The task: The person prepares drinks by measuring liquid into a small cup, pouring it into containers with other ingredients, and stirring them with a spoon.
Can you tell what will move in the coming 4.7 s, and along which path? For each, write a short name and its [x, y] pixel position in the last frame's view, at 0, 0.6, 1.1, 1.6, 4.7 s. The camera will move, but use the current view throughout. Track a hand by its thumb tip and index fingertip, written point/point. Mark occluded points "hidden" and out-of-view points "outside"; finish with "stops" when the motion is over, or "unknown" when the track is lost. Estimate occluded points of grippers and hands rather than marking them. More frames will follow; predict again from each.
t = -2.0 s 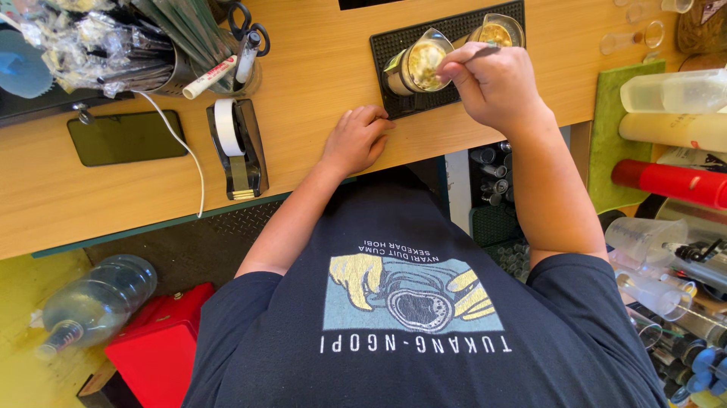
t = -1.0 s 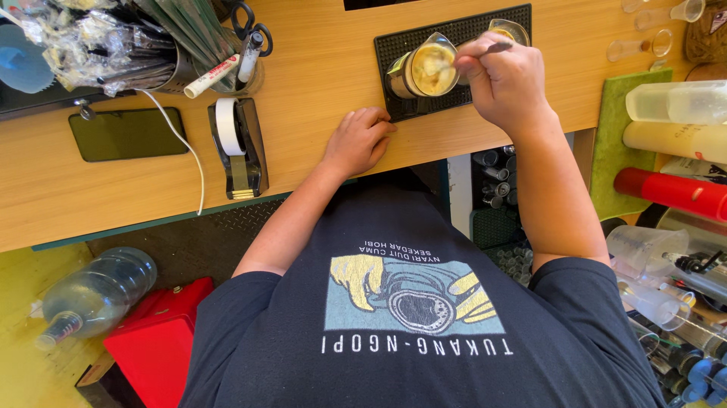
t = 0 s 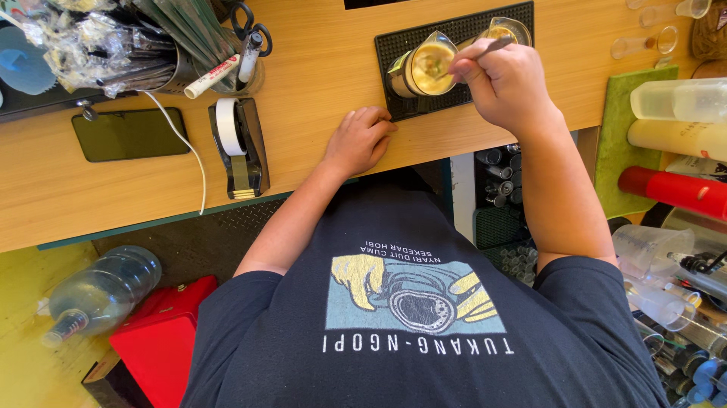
left hand: [386, 139]/[392, 130] [387, 140]/[393, 130] [386, 139]/[392, 130] [388, 139]/[393, 131] [367, 221]/[363, 217]

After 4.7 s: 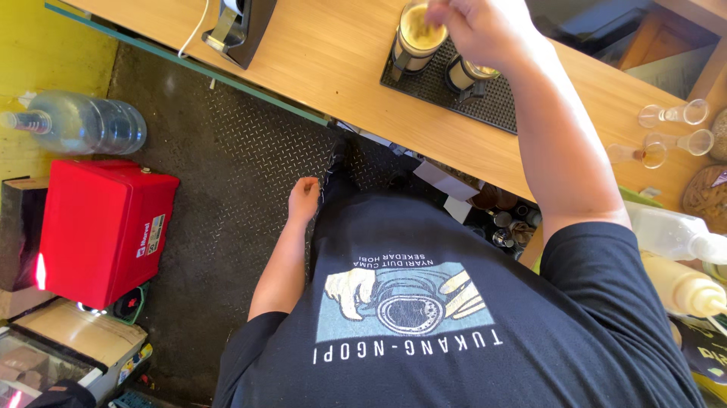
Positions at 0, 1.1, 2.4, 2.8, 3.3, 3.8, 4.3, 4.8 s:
long metal bar spoon: hidden [453, 2] [451, 6] [452, 3] [449, 5] [447, 13] [450, 11] [446, 67]
left hand: [318, 181]/[317, 177] [338, 74]/[338, 71] [334, 83]/[338, 77] stops

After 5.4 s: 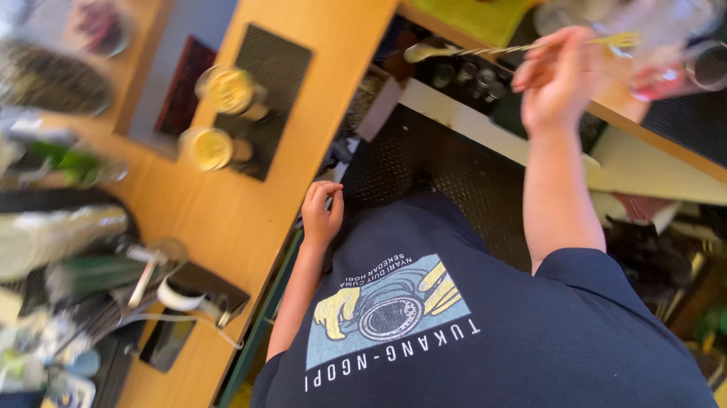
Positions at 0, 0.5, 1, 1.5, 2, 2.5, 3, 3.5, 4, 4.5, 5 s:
long metal bar spoon: [517, 49] outside outside hidden hidden hidden hidden hidden hidden hidden hidden
clear plastic measuring jug: [565, 16] [565, 16] [565, 16] [539, 24] [315, 97] [198, 130] [198, 130] [198, 132] [215, 125] [285, 58] [248, 67]
left hand: [337, 190]/[336, 187] [454, 137]/[456, 133] [439, 148]/[440, 145] [381, 164]/[381, 160] [278, 197]/[276, 195] stops
right hand: [586, 39]/[559, 46] outside [633, 82]/[683, 26] [564, 62]/[581, 26] [348, 98]/[340, 63] [211, 136]/[173, 107] [207, 135]/[169, 104] [208, 138]/[172, 107] [232, 125]/[203, 94] [311, 53]/[296, 16] [265, 62]/[266, 45]

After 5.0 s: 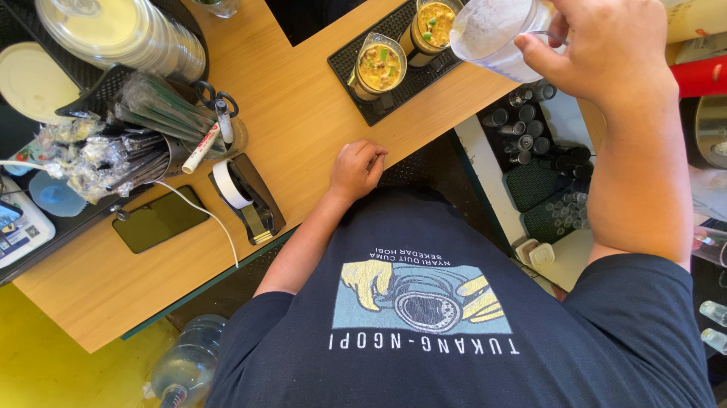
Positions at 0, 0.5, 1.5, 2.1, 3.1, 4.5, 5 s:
clear plastic measuring jug: [500, 32] [503, 38] [442, 70] [591, 156] [664, 152] [663, 169] [677, 150]
left hand: [381, 155]/[383, 154] [381, 156]/[383, 154] [376, 153]/[378, 150] [397, 168]/[398, 166] [423, 284]/[422, 280] [422, 137]/[425, 137] [423, 135]/[423, 134]
right hand: [536, 45]/[558, 34] [544, 49]/[561, 15] [482, 89]/[490, 51] [610, 186]/[618, 178] [649, 178]/[673, 165] [660, 190]/[667, 191] outside

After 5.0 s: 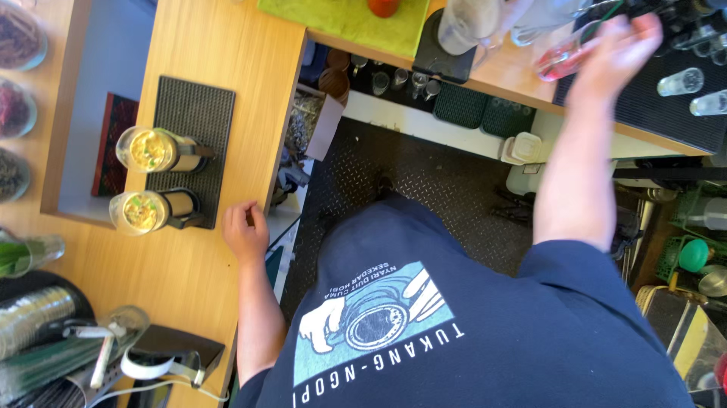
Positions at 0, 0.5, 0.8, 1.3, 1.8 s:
left hand: [254, 206]/[254, 206] [244, 222]/[242, 222] [225, 248]/[223, 246] stops
right hand: [615, 22]/[638, 11] outside outside [110, 165]/[119, 178] [102, 217]/[122, 207]

